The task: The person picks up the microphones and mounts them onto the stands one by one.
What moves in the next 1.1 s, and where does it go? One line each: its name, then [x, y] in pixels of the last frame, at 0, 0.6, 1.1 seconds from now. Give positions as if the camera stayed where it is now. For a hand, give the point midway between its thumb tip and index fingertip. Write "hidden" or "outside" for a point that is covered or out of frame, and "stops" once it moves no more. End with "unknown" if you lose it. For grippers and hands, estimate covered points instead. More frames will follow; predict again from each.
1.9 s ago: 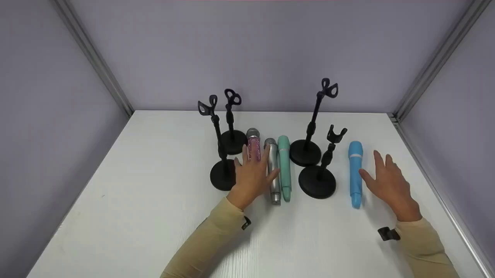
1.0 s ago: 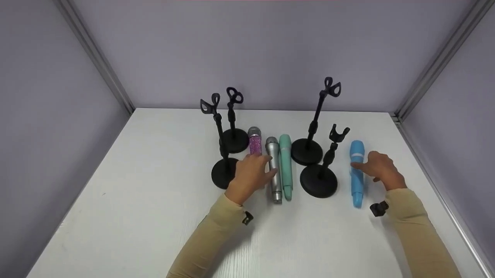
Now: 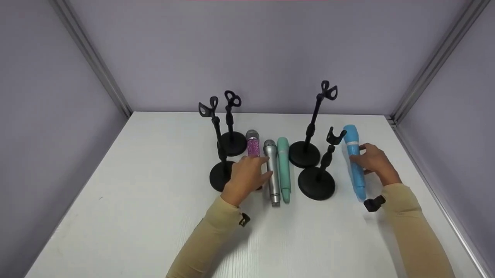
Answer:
blue microphone: [355, 160] [362, 144] [368, 143]
left hand: [269, 166] [270, 166] [279, 165]
right hand: [355, 152] [360, 138] [366, 137]

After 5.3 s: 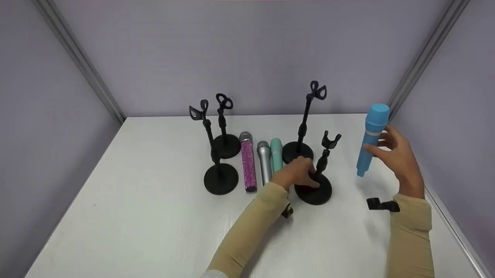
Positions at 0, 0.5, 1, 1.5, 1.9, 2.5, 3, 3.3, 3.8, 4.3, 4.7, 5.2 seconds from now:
blue microphone: [370, 139] [370, 137] [365, 132] [357, 125] [348, 125] [345, 121] [330, 114] [324, 116] [332, 125] stops
right hand: [369, 133] [369, 132] [363, 128] [356, 119] [346, 119] [343, 116] [328, 110] [320, 113] [325, 125] [325, 133] stops

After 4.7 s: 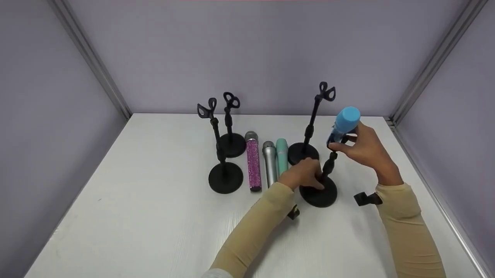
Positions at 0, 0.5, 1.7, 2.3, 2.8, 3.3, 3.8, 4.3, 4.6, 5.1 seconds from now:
right hand: [333, 136] [333, 136] [332, 137] [332, 136] [336, 147] [327, 166] stops

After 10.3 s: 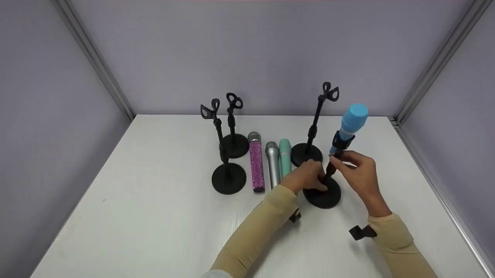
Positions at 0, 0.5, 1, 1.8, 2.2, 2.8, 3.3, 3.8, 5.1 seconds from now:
blue microphone: [347, 130] [350, 122] [354, 116] [356, 106] [356, 106] stops
left hand: [323, 187] [323, 186] [324, 187] [324, 186] [324, 185] [324, 187] [325, 186] [339, 167] [338, 162]
right hand: [332, 157] [335, 151] [337, 145] [340, 137] stops

